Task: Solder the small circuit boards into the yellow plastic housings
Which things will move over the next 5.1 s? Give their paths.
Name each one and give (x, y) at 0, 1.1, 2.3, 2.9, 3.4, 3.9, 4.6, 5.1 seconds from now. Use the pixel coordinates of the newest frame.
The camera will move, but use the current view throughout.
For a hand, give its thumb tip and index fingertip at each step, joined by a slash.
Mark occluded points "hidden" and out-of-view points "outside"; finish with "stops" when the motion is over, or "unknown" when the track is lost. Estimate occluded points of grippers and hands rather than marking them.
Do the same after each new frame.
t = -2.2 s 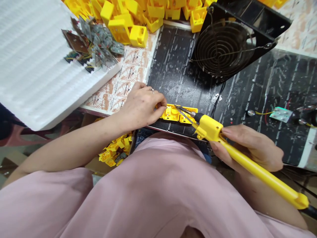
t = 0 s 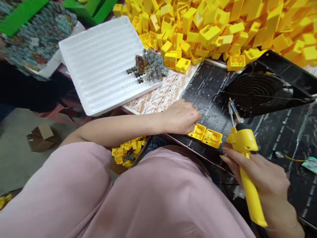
yellow soldering iron: (245, 149) (276, 142) hidden (295, 149) (271, 167) (256, 178) (241, 174) (261, 175)
small circuit board with wires: hidden (208, 125) hidden (223, 139) hidden hidden hidden hidden
left hand: (191, 122)/(189, 124) (232, 120)/(215, 123) (215, 118)/(227, 113) (246, 133)/(226, 136) (193, 126)/(191, 126) (196, 128)/(190, 130) stops
right hand: (228, 153)/(222, 145) (220, 146)/(215, 144) unknown

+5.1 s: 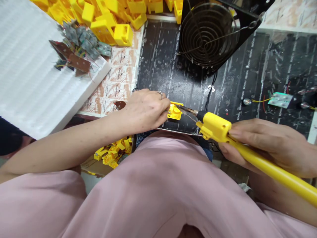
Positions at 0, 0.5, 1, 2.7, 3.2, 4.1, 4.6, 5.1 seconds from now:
yellow soldering iron: (223, 132) (221, 132) (210, 131) (218, 116) (235, 114) (185, 92) (215, 91) (211, 95)
yellow plastic housing: hidden hidden hidden hidden hidden (142, 79) (145, 86) (145, 86)
yellow plastic housing: hidden hidden hidden hidden hidden (167, 93) (168, 110) (162, 113)
yellow plastic housing: hidden hidden hidden hidden hidden (172, 109) (180, 123) (188, 119)
left hand: (164, 110)/(160, 110) (165, 103)/(162, 108) (166, 102)/(163, 103) (91, 119)/(104, 112) (138, 33)/(131, 20) (163, 99)/(172, 91) (165, 116)/(174, 99) (161, 123)/(167, 101)
right hand: (221, 146)/(218, 136) (215, 141)/(225, 130) (206, 139)/(209, 143) (216, 115)/(233, 110) (225, 112)/(248, 108) (170, 114)/(169, 106) (194, 111)/(186, 105) (175, 122)/(183, 113)

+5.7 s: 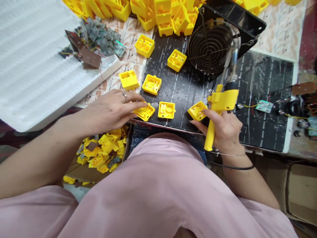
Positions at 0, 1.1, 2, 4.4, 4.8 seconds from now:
yellow soldering iron: (222, 101) (184, 40) (182, 62) (257, 105) (217, 106)
yellow plastic housing: (177, 60) (174, 60) hidden (191, 99) (191, 99)
yellow plastic housing: (129, 80) (129, 80) (138, 86) (160, 97) (160, 97)
yellow plastic housing: (152, 84) (162, 88) (175, 98) stops
yellow plastic housing: (198, 111) (185, 115) stops
yellow plastic housing: (145, 111) (153, 112) stops
left hand: (137, 111)/(149, 107) (161, 92)/(165, 79) (135, 71)/(132, 83) (116, 39)/(107, 44) (149, 94)/(150, 96)
right hand: (191, 120)/(198, 111) (175, 68)/(170, 62) (179, 86)/(171, 79) (262, 94)/(255, 84) (217, 109)/(228, 95)

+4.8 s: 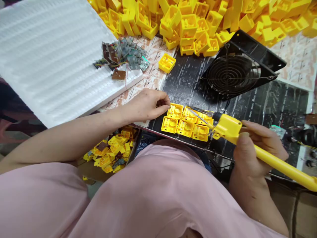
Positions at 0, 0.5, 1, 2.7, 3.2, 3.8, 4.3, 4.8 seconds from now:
yellow soldering iron: (233, 131) (208, 134) (205, 133) (218, 125) (223, 126) (220, 126) (216, 125) (208, 128)
left hand: (165, 107)/(166, 108) (166, 109)/(164, 111) (166, 110)/(163, 111) (151, 91)/(145, 94) (156, 97)/(154, 98) (164, 106)/(163, 107) (166, 104)/(168, 106) (167, 104)/(165, 105)
right hand: (233, 133)/(246, 123) (200, 139)/(211, 142) (201, 140)/(207, 145) (217, 132)/(237, 118) (218, 131)/(230, 118) (219, 131)/(229, 116) (212, 132)/(227, 118) (203, 134)/(211, 138)

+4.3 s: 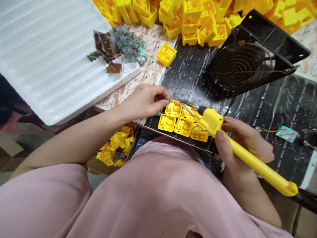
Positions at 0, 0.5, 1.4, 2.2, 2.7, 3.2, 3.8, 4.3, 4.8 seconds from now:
yellow soldering iron: (215, 126) (207, 129) (203, 130) (213, 125) (220, 126) (211, 132) (206, 129) (206, 128) (218, 127)
left hand: (164, 101)/(166, 103) (165, 101)/(164, 101) (166, 101)/(166, 102) (166, 100)/(166, 100) (165, 108)/(165, 110) (161, 110)/(161, 111) (163, 108)/(162, 109) stops
right hand: (212, 132)/(229, 118) (201, 135)/(209, 139) (194, 136)/(201, 137) (209, 132)/(219, 122) (216, 133)/(235, 120) (210, 143)/(212, 144) (204, 137)/(211, 141) (205, 135)/(210, 135) (214, 132)/(220, 137)

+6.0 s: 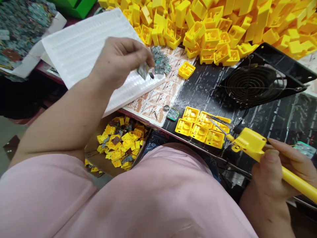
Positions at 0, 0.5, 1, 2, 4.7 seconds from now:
yellow soldering iron: (254, 145) (253, 149) (240, 149) (216, 148) hidden
right hand: (256, 142)/(274, 139) (256, 155)/(283, 146) unknown

